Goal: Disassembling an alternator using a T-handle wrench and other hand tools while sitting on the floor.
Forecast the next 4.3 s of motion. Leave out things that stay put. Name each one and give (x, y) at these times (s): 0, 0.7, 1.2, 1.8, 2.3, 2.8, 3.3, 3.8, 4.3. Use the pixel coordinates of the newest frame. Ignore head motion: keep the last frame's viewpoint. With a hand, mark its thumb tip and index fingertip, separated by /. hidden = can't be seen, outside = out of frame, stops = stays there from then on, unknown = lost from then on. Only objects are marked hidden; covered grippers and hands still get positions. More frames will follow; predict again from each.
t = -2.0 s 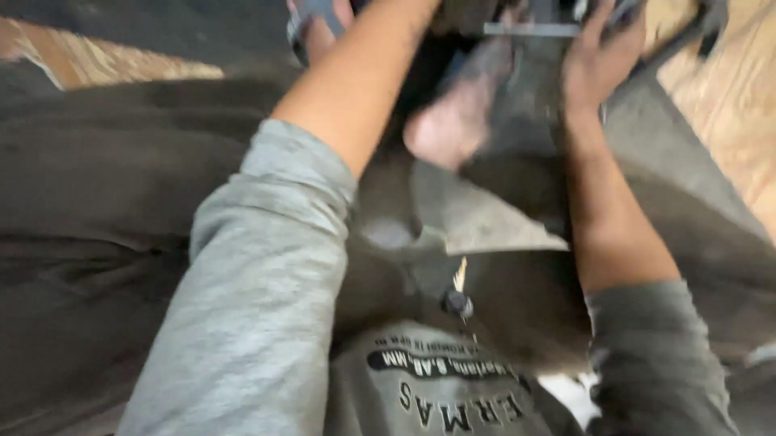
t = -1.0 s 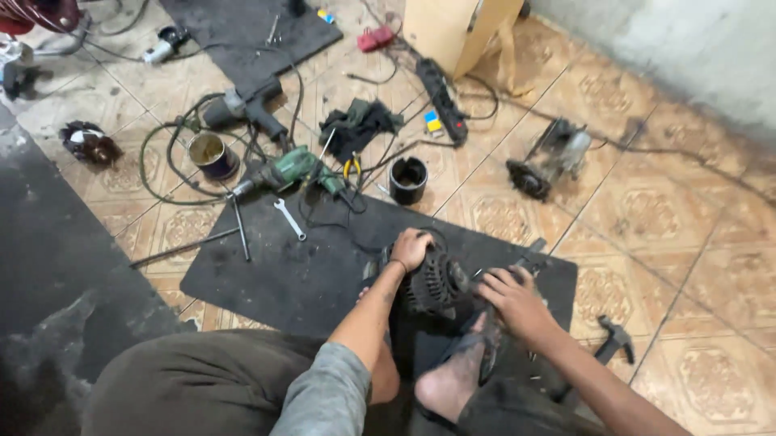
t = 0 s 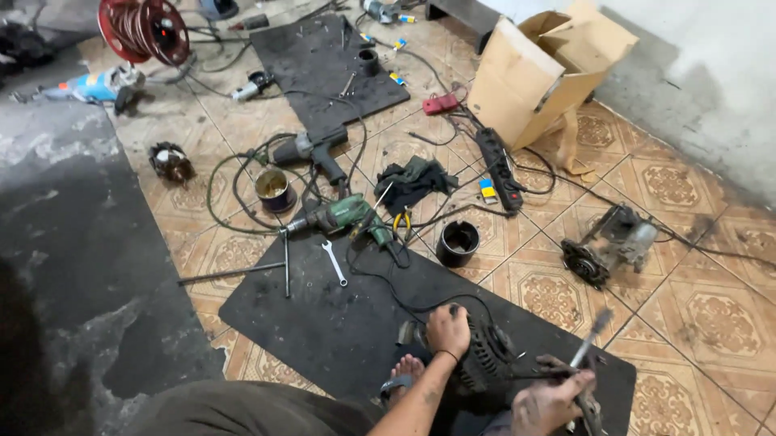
grey metal alternator with pulley: (480, 351) (477, 358) (472, 359) (466, 352) (460, 355) (457, 347) (458, 342) (462, 356) (456, 334)
three-way Y-shaped socket wrench: (572, 373) (557, 391) (562, 388) (557, 374) (532, 372) (520, 363) (516, 361) (511, 380) (508, 365)
left hand: (463, 311)/(461, 311) (477, 309)/(465, 315) (475, 312)/(470, 313) (466, 307)/(467, 312) (457, 309)/(464, 312) (457, 303)/(460, 303) (457, 300)/(459, 303) (463, 304)/(459, 290) (506, 345)/(515, 367)
right hand: (593, 374)/(575, 367) (577, 387)/(579, 381) (577, 377)/(575, 378) (592, 363)/(557, 373) (522, 371)/(533, 391) (498, 372)/(493, 360) (488, 376)/(494, 374) (499, 393)/(496, 380) (490, 378)/(510, 350)

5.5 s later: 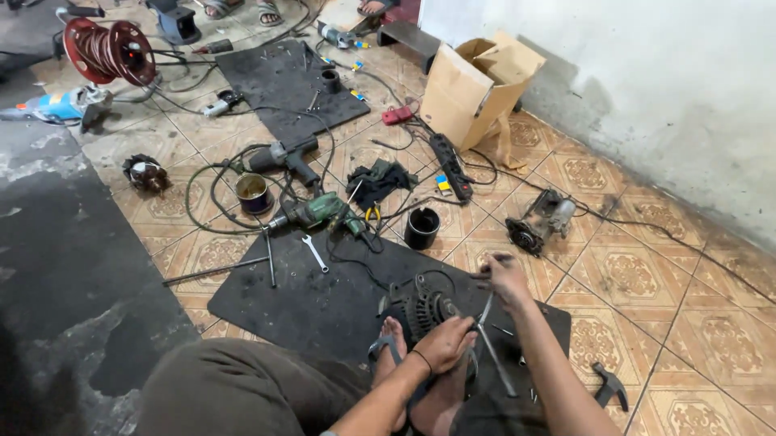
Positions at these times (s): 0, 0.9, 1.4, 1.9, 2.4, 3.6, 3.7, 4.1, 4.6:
grey metal alternator with pulley: (422, 310) (464, 311) (465, 319) (466, 316) (470, 320) (464, 309) (457, 308) (461, 314) (455, 306)
three-way Y-shaped socket wrench: (479, 325) (488, 323) (503, 338) (495, 342) (500, 346) (498, 327) (501, 344) (502, 346) (496, 345)
left hand: (473, 332)/(470, 330) (478, 333)/(476, 330) (469, 347)/(477, 342) (471, 350)/(473, 339) (467, 348)/(481, 341) (478, 343)/(479, 344) (475, 344)/(480, 344) (481, 352)/(496, 344) (475, 347)/(480, 345)
right hand: (492, 258)/(493, 258) (512, 288)/(500, 310) (480, 366)/(497, 345) (510, 351)/(495, 338) (493, 349)/(506, 343) (489, 315)/(500, 301) (475, 307)/(496, 298) (525, 379)/(503, 377) (497, 307)/(493, 310)

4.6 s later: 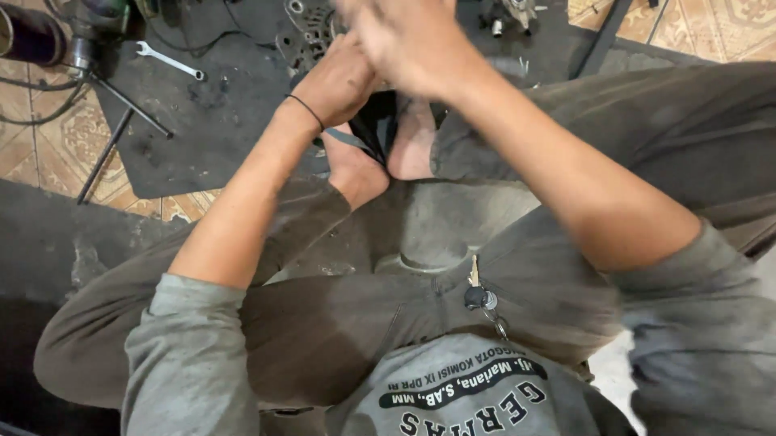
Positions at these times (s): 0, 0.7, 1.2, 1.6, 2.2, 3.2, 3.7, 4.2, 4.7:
grey metal alternator with pulley: (321, 31) (332, 27) (340, 36) (338, 36) (337, 41) (335, 42) (348, 50) (339, 51) (329, 58)
three-way Y-shaped socket wrench: (407, 54) (405, 50) (432, 51) (399, 46) (415, 61) (431, 72) (411, 58) (429, 72) (408, 60)
left hand: (385, 75)/(392, 65) (389, 73)/(391, 61) (394, 67)/(393, 67) (390, 71)/(392, 56) (396, 78)/(397, 74) (391, 81)/(386, 74) (386, 89)/(386, 72) (389, 99)/(389, 78) (398, 86)/(406, 64)
right hand: (352, 7)/(357, 12) outside (392, 44)/(379, 23) (450, 78)/(446, 68) outside/(376, 43) (360, 28)/(371, 34) (391, 74)/(403, 46) (459, 35)/(428, 79) (419, 69)/(410, 51)

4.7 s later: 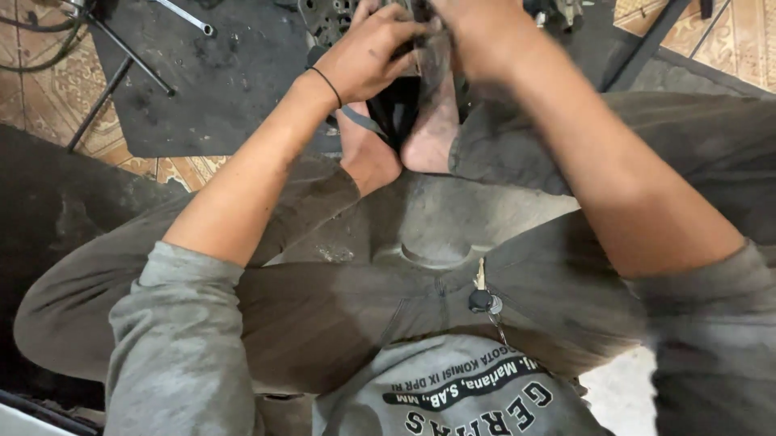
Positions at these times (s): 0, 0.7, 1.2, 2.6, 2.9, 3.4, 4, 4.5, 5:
grey metal alternator with pulley: (352, 17) (361, 11) (358, 9) (352, 22) (374, 9) (391, 24) (409, 16) (400, 45) (399, 41)
three-way Y-shaped socket wrench: (436, 30) (463, 37) hidden (436, 1) (456, 4) outside outside (416, 5) (425, 7)
left hand: (422, 58)/(433, 35) (415, 67)/(419, 35) (404, 57)/(415, 27) (395, 51)/(406, 21) (394, 37)/(402, 10) (397, 40)/(399, 7) (404, 51)/(400, 16) (398, 39)/(406, 16) (399, 30)/(409, 4)
right hand: (447, 42)/(440, 21) outside/(459, 40) unknown

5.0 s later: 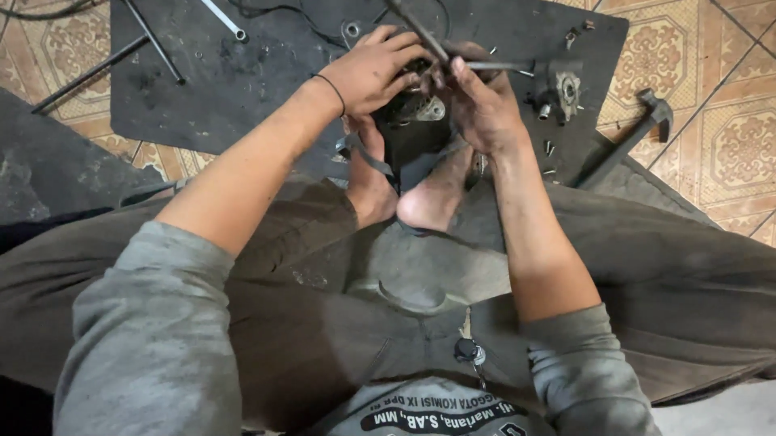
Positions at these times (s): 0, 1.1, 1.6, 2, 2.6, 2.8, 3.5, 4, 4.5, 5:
grey metal alternator with pulley: (406, 85) (390, 67) (394, 66) (386, 60) (383, 63) (388, 58) (378, 69) stops
three-way Y-shaped socket wrench: (449, 64) (458, 39) (418, 6) (419, 21) (420, 44) (446, 48) (420, 38) (422, 41) (414, 30) (442, 28)
left hand: (409, 76)/(424, 57) (378, 68)/(395, 33) (378, 65)/(399, 34) (386, 63)/(382, 0) (402, 70)/(387, 9) (400, 68)/(389, 7) (403, 74)/(382, 9) stops
right hand: (457, 67)/(447, 54) (453, 34)/outside (414, 9)/outside unknown

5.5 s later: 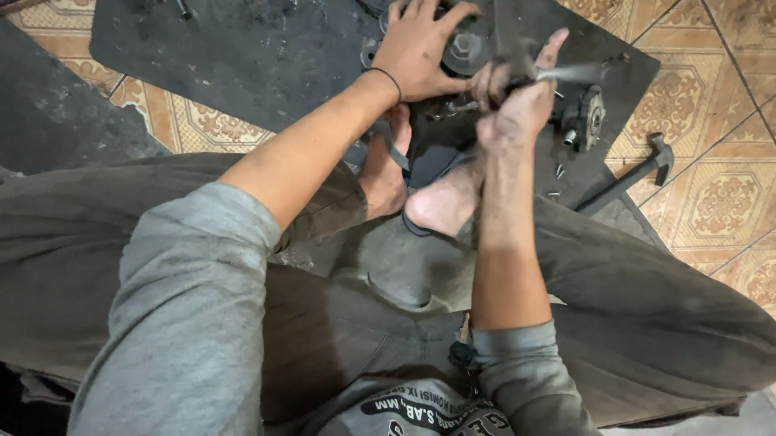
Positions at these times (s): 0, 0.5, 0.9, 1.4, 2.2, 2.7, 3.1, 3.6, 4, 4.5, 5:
grey metal alternator with pulley: (446, 68) (443, 67) (442, 64) (442, 68) (441, 66) (442, 66) (438, 69) (440, 71) (440, 69) (431, 102) (434, 98)
three-way Y-shaped socket wrench: (529, 75) (536, 48) (539, 66) (525, 58) (527, 72) (538, 54) (573, 85) (488, 130) (476, 132) (560, 118) (533, 91)
left hand: (471, 75)/(474, 12) (466, 77)/(473, 10) (465, 77)/(471, 10) (465, 79)/(471, 12) (463, 80)/(471, 13) (461, 80)/(469, 13) (459, 83)/(468, 14) (446, 87)/(465, 18) (444, 89)/(465, 21) (445, 122)/(451, 48) (435, 113)/(461, 48)
right hand: (548, 53)/(539, 25) (557, 68)/(519, 54) (539, 55)/(534, 26) (548, 58)/(508, 68) (555, 32)/(512, 84) (533, 51)/(514, 36) (556, 77)/(542, 71) (450, 116)/(461, 118) (448, 118)/(456, 116) (534, 95)/(554, 104) (508, 109)/(521, 102)

